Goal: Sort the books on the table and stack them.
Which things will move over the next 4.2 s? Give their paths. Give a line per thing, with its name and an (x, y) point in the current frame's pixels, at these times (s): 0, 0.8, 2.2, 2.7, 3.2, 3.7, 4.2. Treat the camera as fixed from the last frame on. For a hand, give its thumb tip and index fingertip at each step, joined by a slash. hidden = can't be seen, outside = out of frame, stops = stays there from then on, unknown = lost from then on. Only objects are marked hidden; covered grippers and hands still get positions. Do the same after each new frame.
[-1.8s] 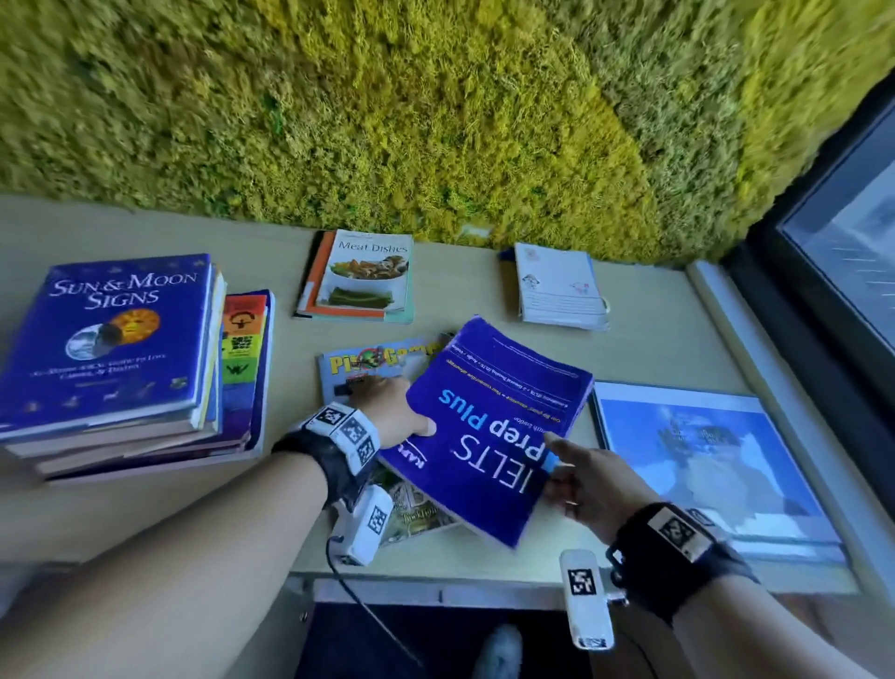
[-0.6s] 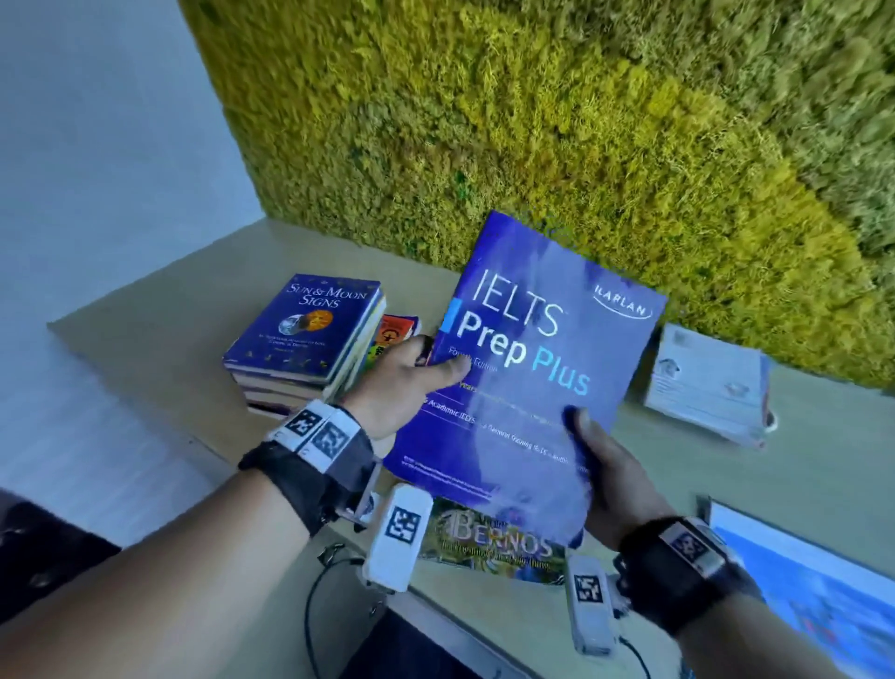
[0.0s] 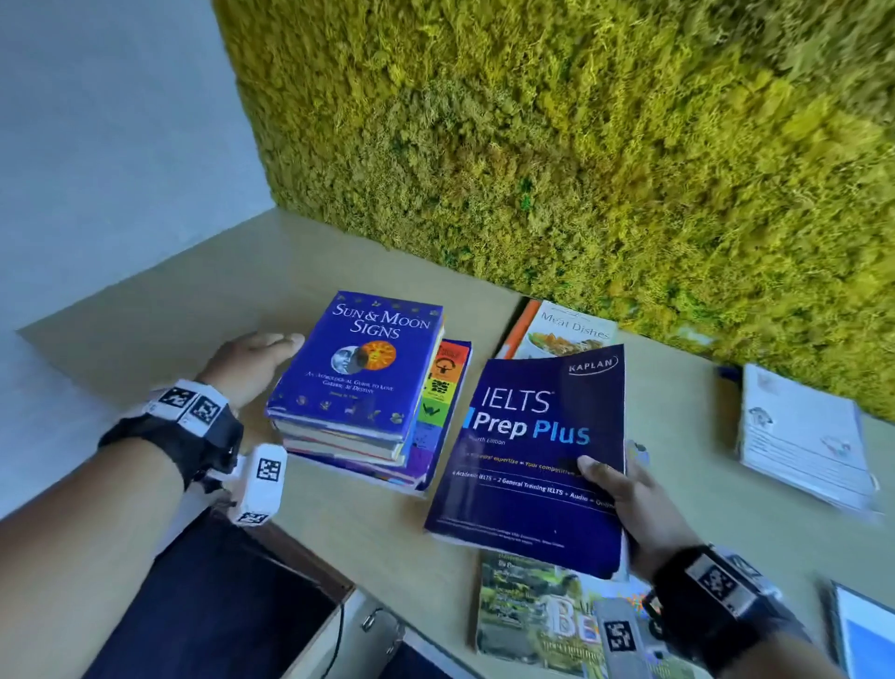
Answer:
purple IELTS Prep Plus book: (538, 455) (514, 462) (514, 462) (514, 462) (514, 462) (514, 462) (504, 608)
book stack topped by Sun & Moon Signs: (364, 375) (369, 384) (279, 480) (403, 451) (526, 423) (540, 436) (547, 456)
left hand: (319, 337)/(309, 355) (324, 362)/(313, 377) (218, 542)/(209, 561) unknown
right hand: (581, 464)/(573, 445) (436, 389)/(430, 410) (342, 431)/(336, 450) unknown

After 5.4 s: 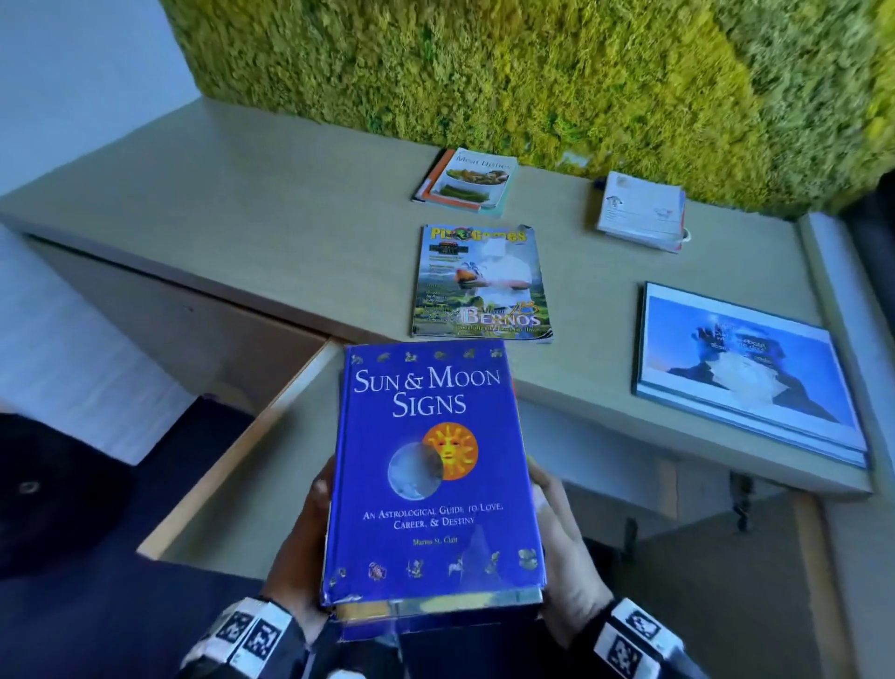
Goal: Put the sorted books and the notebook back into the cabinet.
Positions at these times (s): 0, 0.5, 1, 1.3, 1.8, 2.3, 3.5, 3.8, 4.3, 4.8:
purple IELTS Prep Plus book: hidden hidden (451, 472) (457, 439) (455, 434) (456, 433) hidden hidden hidden hidden
book stack topped by Sun & Moon Signs: hidden hidden (451, 410) (462, 391) (461, 397) (461, 403) (456, 412) (453, 416) (452, 416) (445, 424)

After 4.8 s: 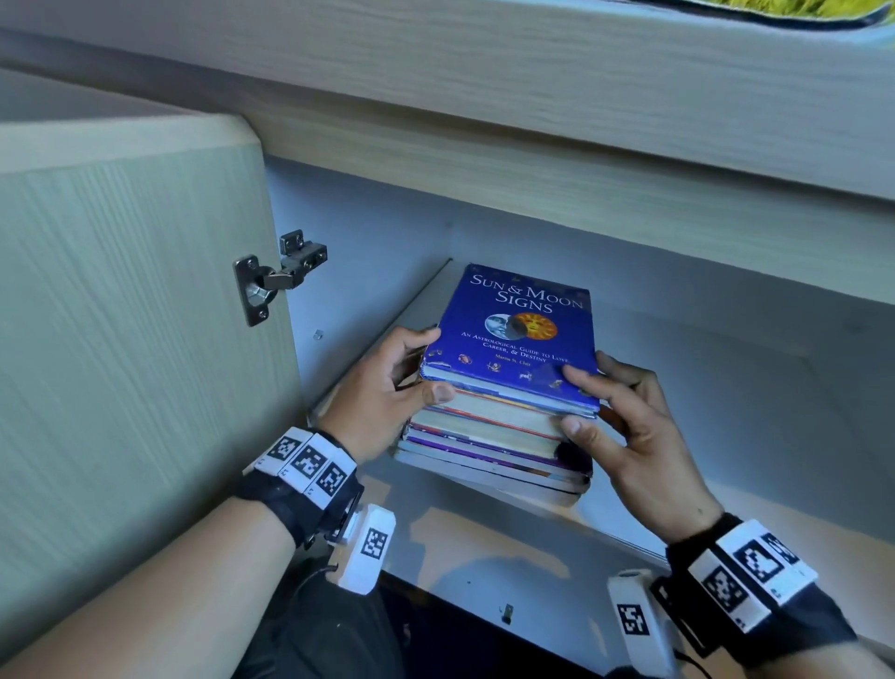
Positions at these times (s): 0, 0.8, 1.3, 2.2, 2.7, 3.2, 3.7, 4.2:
book stack topped by Sun & Moon Signs: (510, 364) (496, 338) (473, 286) (472, 268) stops
left hand: (453, 390)/(438, 342) (440, 427)/(411, 379) (442, 435)/(390, 382) (439, 434)/(394, 381) (690, 415)/(653, 462) outside outside outside/(460, 6)
right hand: (566, 421)/(566, 369) (525, 461)/(565, 425) (502, 383)/(534, 344) (522, 427)/(533, 386) (744, 405)/(678, 419) outside/(821, 33) outside/(702, 12) outside/(594, 34)

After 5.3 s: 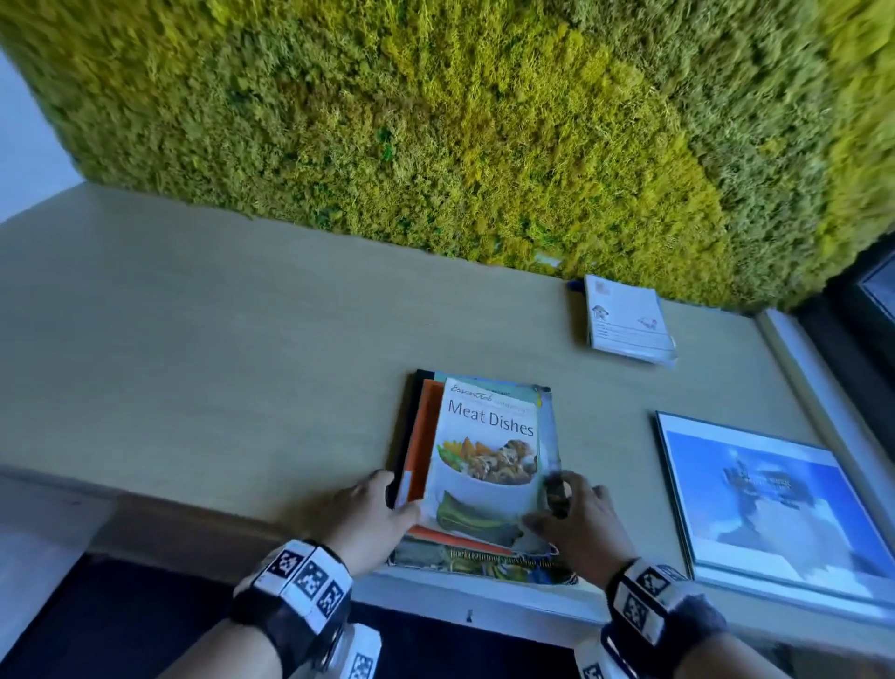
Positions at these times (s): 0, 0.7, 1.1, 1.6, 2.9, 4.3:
Bernos magazine: (482, 560) outside outside (482, 636) (484, 537) (486, 535)
thin book stack topped by Meat Dishes: (478, 462) (528, 660) outside (476, 565) (480, 580) (482, 579)
left hand: (425, 501)/(390, 470) outside outside (446, 589)/(434, 585) (452, 611)/(441, 559) (458, 611)/(443, 561)
right hand: (525, 516)/(551, 478) outside outside (506, 590)/(512, 584) (517, 598)/(513, 577) (508, 596)/(518, 560)

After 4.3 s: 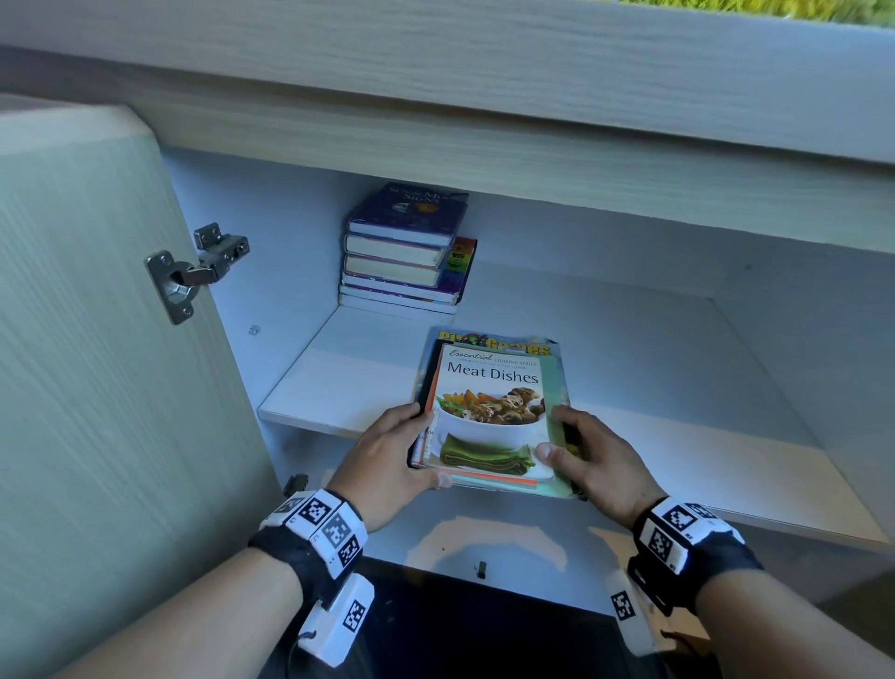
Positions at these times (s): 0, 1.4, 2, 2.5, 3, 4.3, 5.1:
Bernos magazine: (496, 343) (517, 291) (496, 250) (538, 260) stops
thin book stack topped by Meat Dishes: (492, 416) (518, 347) (509, 293) (515, 298) stops
flat folders with blue portrait cover: outside outside outside outside outside outside (493, 500)
left hand: (452, 472)/(429, 405) (467, 432)/(424, 383) (470, 427)/(424, 380) (463, 427)/(426, 384) outside outside (273, 567)/(310, 497)
right hand: (538, 446)/(552, 411) (554, 412)/(553, 379) (539, 344)/(558, 328) (557, 425)/(559, 397) outside outside (717, 644)/(687, 587)

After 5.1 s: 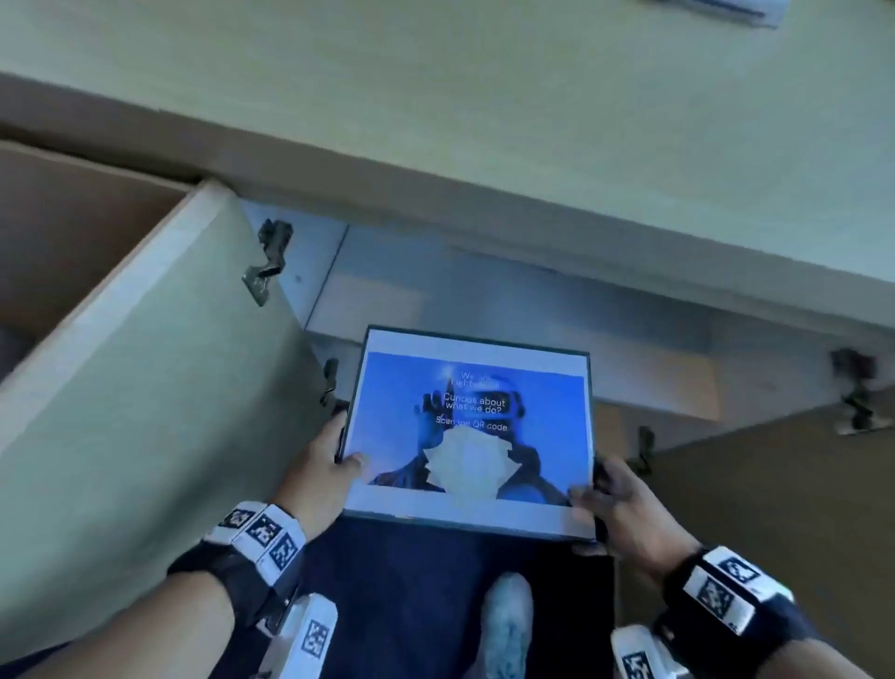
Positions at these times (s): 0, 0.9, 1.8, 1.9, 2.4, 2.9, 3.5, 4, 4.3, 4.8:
flat folders with blue portrait cover: (473, 431) (417, 295) (394, 217) stops
stack of white cartoon notebooks: (734, 10) (734, 10) (734, 10) (734, 10) outside (707, 4) (696, 177) (745, 128) (708, 105) (605, 334)
left hand: (362, 458)/(369, 416) (366, 328)/(352, 298) (676, 159)/(715, 132) (764, 28)/(769, 21) outside outside (778, 112)/(680, 123) (725, 69)/outside (693, 60)/outside (585, 387)/(559, 324)
right hand: (571, 489)/(566, 465) (467, 340)/(473, 342) (890, 172)/(830, 175) outside/(880, 74) outside outside/(803, 30) (833, 188)/(821, 195) outside/(876, 118) (862, 147)/(847, 83) (731, 416)/(732, 376)

